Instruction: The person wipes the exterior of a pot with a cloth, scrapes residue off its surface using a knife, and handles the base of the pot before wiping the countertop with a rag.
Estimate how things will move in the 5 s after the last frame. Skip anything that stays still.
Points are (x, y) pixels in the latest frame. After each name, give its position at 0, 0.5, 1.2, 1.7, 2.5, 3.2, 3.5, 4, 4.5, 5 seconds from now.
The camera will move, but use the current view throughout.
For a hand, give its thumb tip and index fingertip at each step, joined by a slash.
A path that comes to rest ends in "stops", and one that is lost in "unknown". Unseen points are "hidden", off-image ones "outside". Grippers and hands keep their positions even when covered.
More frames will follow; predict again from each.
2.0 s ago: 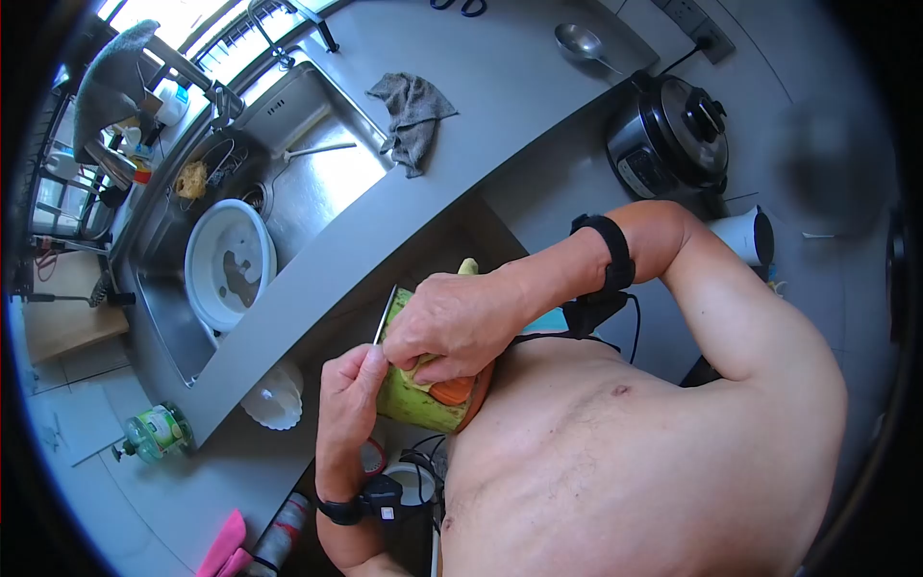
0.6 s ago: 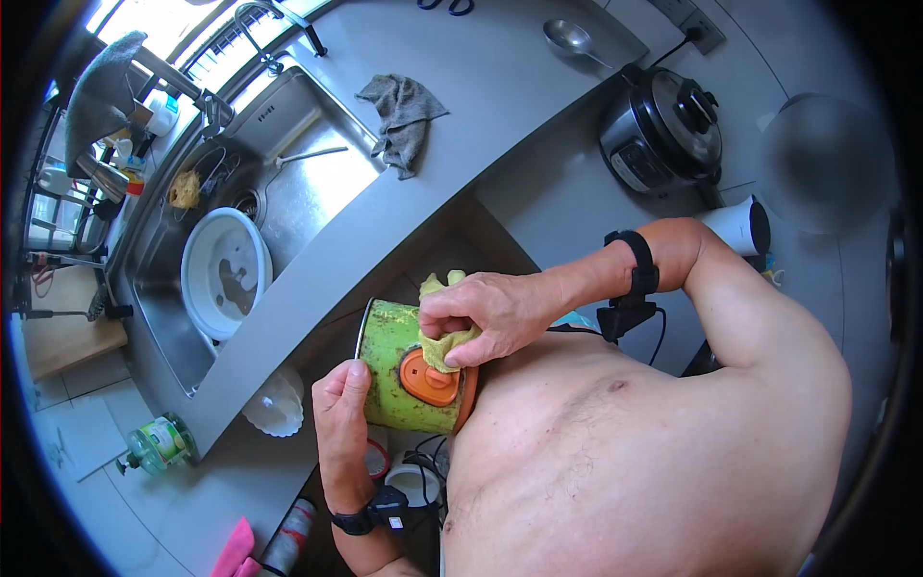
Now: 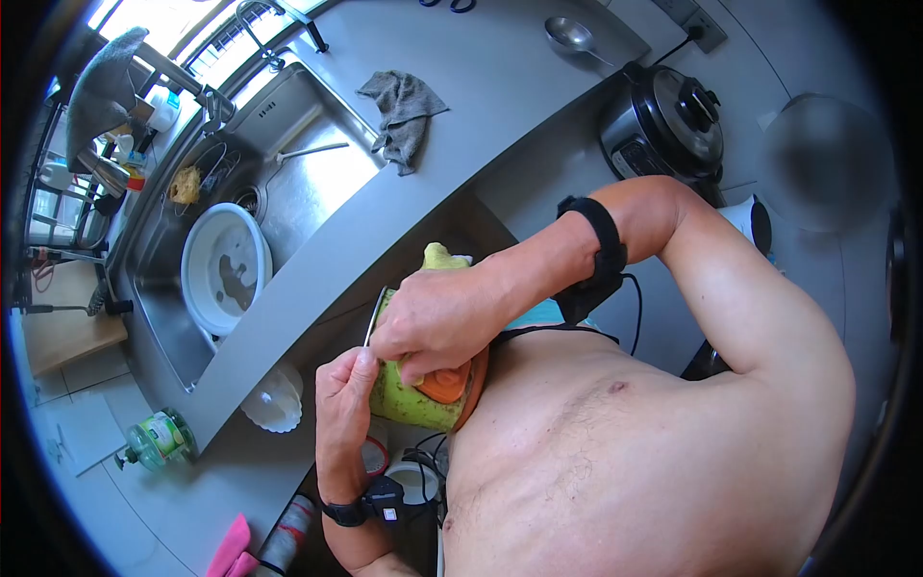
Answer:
green and orange electric pot: (423, 378) (421, 377) (411, 361) (400, 372) (399, 360) (405, 368) (400, 364) (403, 368) (407, 367) (413, 366)
yellow cloth: (441, 260) (441, 258) (444, 282) (424, 242) (429, 286) (408, 303) (448, 303) (438, 332) (463, 345) (470, 346)
left hand: (369, 348)/(391, 368) (371, 346)/(386, 371) (357, 354)/(372, 375) (342, 339)/(367, 340) (340, 340)/(361, 339) (353, 344)/(374, 343) (344, 345)/(366, 344) (346, 349)/(370, 346) (350, 349)/(371, 348) (358, 348)/(381, 352)
right hand: (412, 379)/(406, 354) (418, 372)/(415, 343) (451, 354)/(454, 331) (390, 340)/(399, 317) (408, 264)/(408, 267) (438, 351)/(419, 345) (425, 282)/(416, 289) (418, 288)/(417, 294) (447, 339)/(454, 329) (431, 338)/(437, 329)

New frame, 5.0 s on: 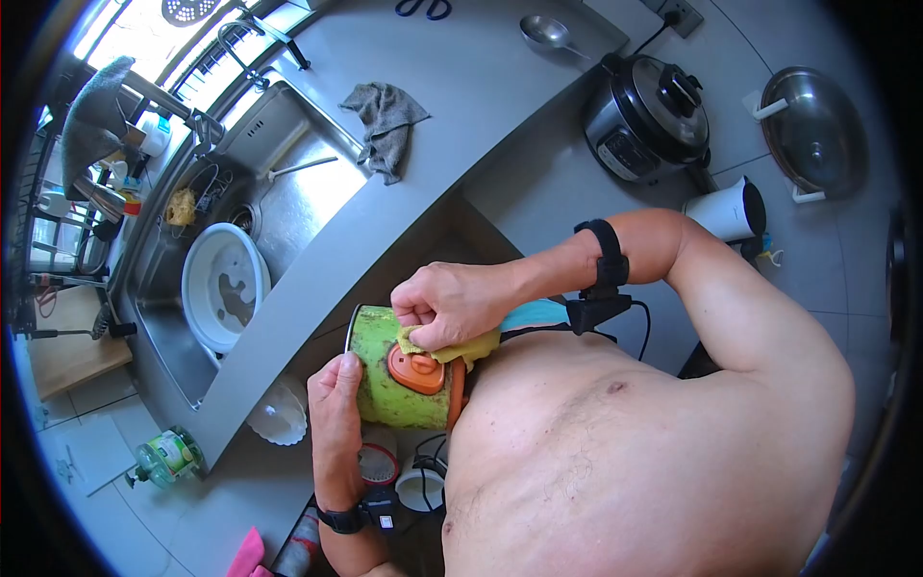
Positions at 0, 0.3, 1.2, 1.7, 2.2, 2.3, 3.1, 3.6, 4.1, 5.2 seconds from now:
green and orange electric pot: (405, 369) (417, 381) (399, 367) (396, 370) (404, 378) (404, 377) (409, 360) (414, 364) (408, 368) (370, 383)
yellow cloth: (459, 346) (456, 354) (419, 319) (428, 339) (454, 377) (454, 379) (450, 238) (406, 331) (415, 268) (430, 302)
left hand: (350, 353)/(373, 357) (364, 348)/(387, 363) (344, 348)/(369, 349) (348, 349)/(369, 345) (358, 339)/(384, 349) (360, 339)/(386, 351) (358, 340)/(380, 349) (362, 345)/(387, 357) (357, 361)/(375, 383) (301, 408)/(326, 396)
right hand: (419, 340)/(425, 331) (406, 361)/(410, 348) (440, 366)/(449, 336) (419, 361)/(425, 322) (404, 358)/(405, 318) (411, 368)/(413, 327) (445, 171)/(434, 192) (398, 333)/(403, 319) (408, 346)/(418, 332) (405, 274)/(405, 288)

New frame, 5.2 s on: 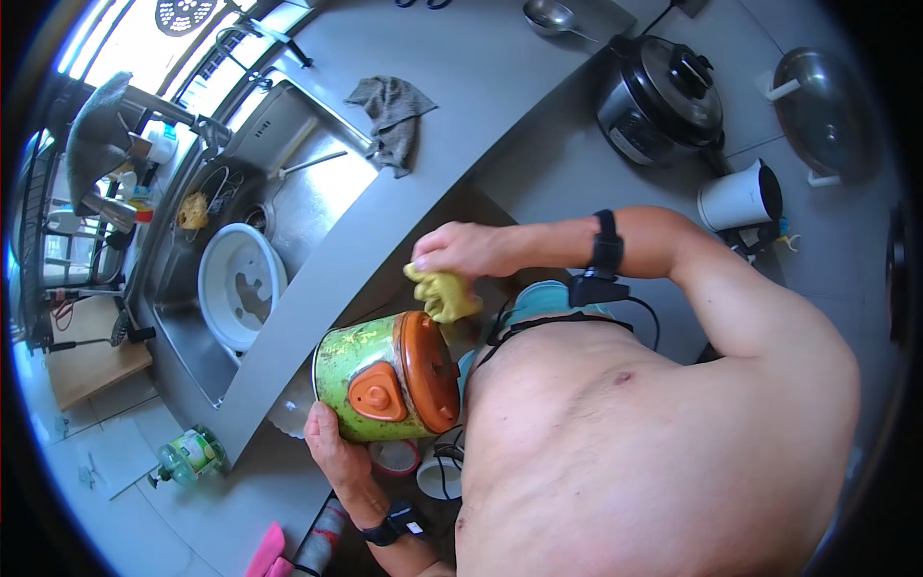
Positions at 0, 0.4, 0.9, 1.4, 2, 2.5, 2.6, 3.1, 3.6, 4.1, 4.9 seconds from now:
green and orange electric pot: (385, 378) (346, 418) (359, 381) (381, 383) (345, 379) (331, 345) (332, 353) (303, 391) (274, 362) (245, 297) (224, 278)
yellow cloth: (444, 293) (586, 163) (581, 151) stops
gray rag: (391, 120) (391, 120) (391, 120) (391, 120) (391, 120) (391, 120) (391, 120) (391, 120) (391, 120) (383, 117) (423, 69)
left hand: (317, 405)/(342, 392) (282, 474)/(295, 445) (284, 442)/(298, 406) (338, 440)/(351, 413) (254, 392)/(286, 364) (356, 412)/(332, 372) (354, 408)/(340, 377) (338, 426)/(326, 400) (283, 396)/(274, 369) (245, 322)/(244, 312) (218, 309)/(227, 302)
right hand: (417, 268)/(417, 282) (596, 89)/(585, 101) (407, 293)/(406, 302) (405, 380)/(381, 326) (355, 290)/(342, 327) (358, 270)/(359, 344) (354, 287)/(363, 358) (359, 334)/(376, 345) (400, 174)/(405, 168) (386, 124)/(366, 109) (414, 23)/(421, 22)

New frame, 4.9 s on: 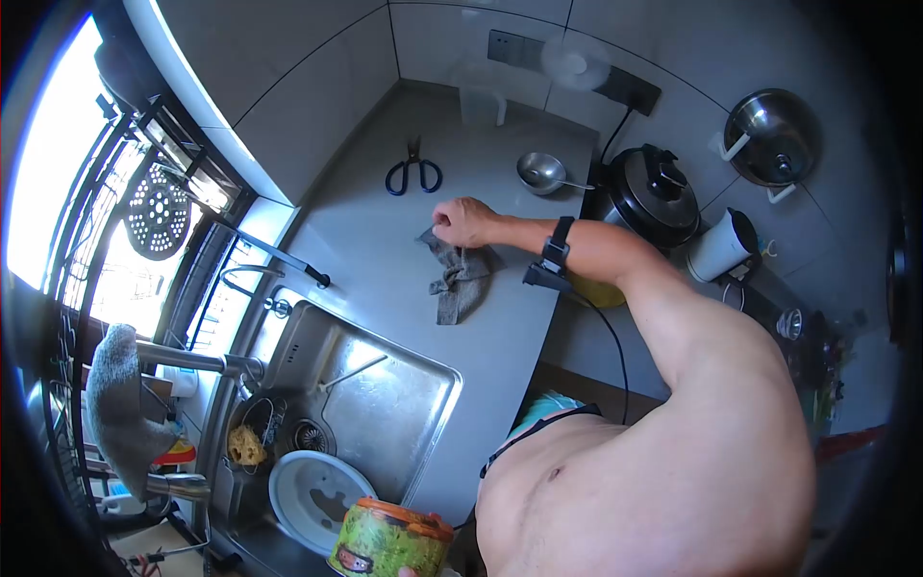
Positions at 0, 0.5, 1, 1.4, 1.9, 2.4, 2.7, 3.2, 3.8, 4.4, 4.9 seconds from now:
green and orange electric pot: (391, 542) (379, 548) (380, 554) (384, 564) outside outside outside outside outside outside (396, 528)
black-handled knife: hidden hidden hidden hidden (304, 553) (304, 553) (304, 553) (293, 541) outside (327, 544) (347, 507)
left hand: (411, 570)/(400, 557) (393, 569)/(379, 557) (396, 575)/(382, 561) outside/(392, 571) outside outside outside outside outside outside (428, 548)/(422, 536)
right hand: (437, 229)/(438, 222) (361, 268)/(365, 264) (361, 302)/(367, 299) (360, 359)/(366, 355) (337, 513)/(340, 508) (336, 568)/(334, 566) (337, 557)/(332, 552) (331, 546)/(332, 540) (325, 564)/(331, 566) (352, 508)/(346, 515) (389, 482)/(395, 478)

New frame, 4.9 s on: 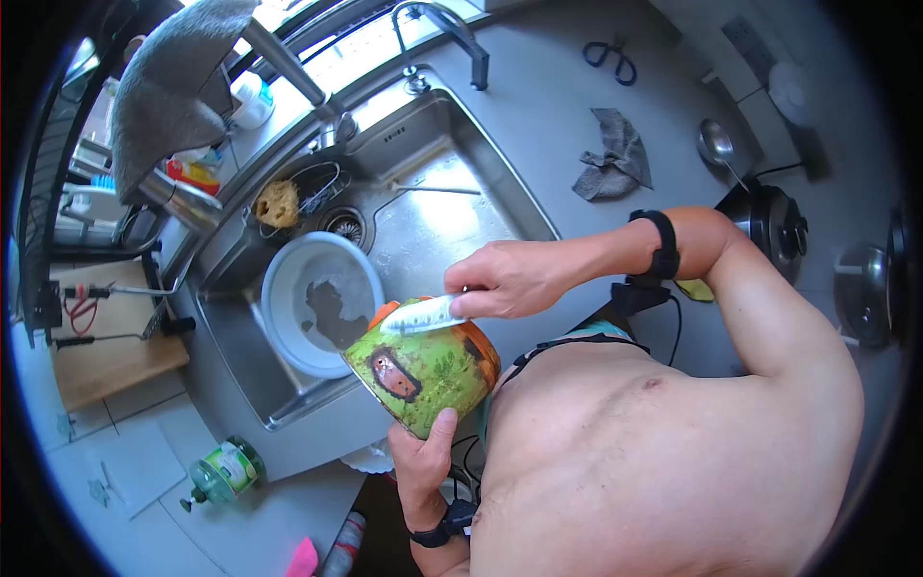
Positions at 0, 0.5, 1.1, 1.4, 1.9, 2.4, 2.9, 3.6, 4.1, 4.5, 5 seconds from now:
green and orange electric pot: (425, 369) (428, 362) (435, 356) (432, 357) (430, 355) (432, 353) (432, 354) (435, 354) (444, 347) stops
black-handled knife: (444, 309) (427, 292) (499, 249) (483, 239) (461, 242) (475, 245) (477, 243) (481, 242) (517, 229) (541, 225) (544, 222)
left hand: (449, 411)/(446, 394) (439, 399)/(441, 384) (443, 390)/(447, 375) (438, 393)/(445, 373) (429, 381)/(441, 371) (429, 381)/(441, 374) (428, 379)/(440, 371) (428, 378)/(441, 372) (439, 370)/(453, 365) (442, 367)/(451, 360) (441, 363)/(453, 358)
right hand: (468, 309)/(468, 309) (446, 304)/(443, 296) (444, 310)/(412, 299) (441, 318)/(426, 307) (428, 325)/(411, 317) (445, 330)/(433, 322) (439, 328)/(429, 321) (440, 328)/(432, 321) (456, 325)/(449, 316) (462, 322)/(456, 315) (462, 320)/(458, 311)

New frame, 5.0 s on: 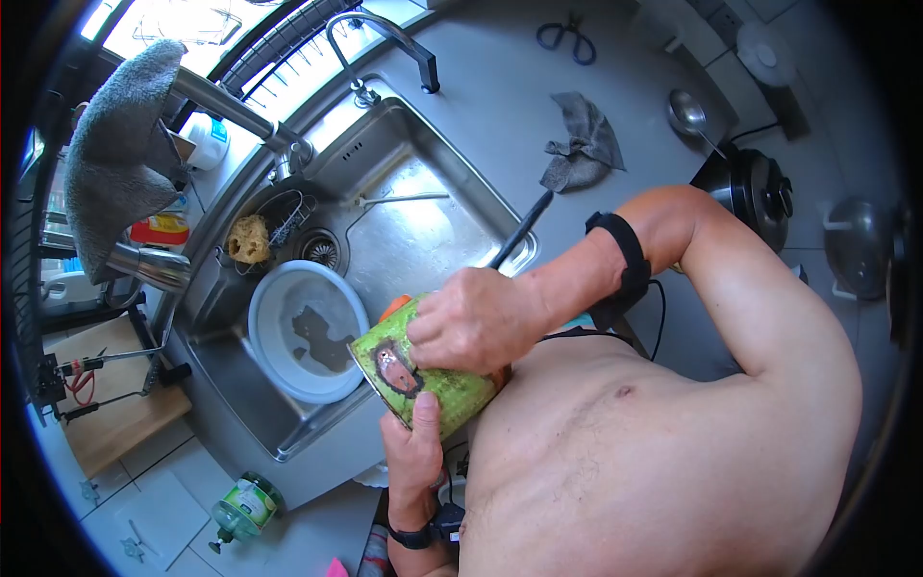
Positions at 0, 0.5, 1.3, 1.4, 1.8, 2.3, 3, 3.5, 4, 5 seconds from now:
black-handled knife: (498, 260) (492, 253) (505, 267) (492, 254) (487, 261) (463, 261) (461, 266) (463, 264) (451, 247) (454, 236)
left hand: (424, 392)/(437, 383) (423, 385)/(436, 377) (421, 390)/(432, 379) (423, 388)/(436, 379) (426, 390)/(435, 383) (429, 390)/(433, 379) (426, 389)/(435, 380) (443, 392)/(443, 382) stops
right hand: (438, 348)/(432, 339) (438, 346)/(433, 340) (443, 357)/(437, 349) (436, 345)/(430, 337) (428, 355)/(424, 346) (404, 356)/(397, 347) (416, 368)/(407, 362) (421, 364)/(412, 359) (392, 340)/(390, 332) (395, 333)/(402, 322)

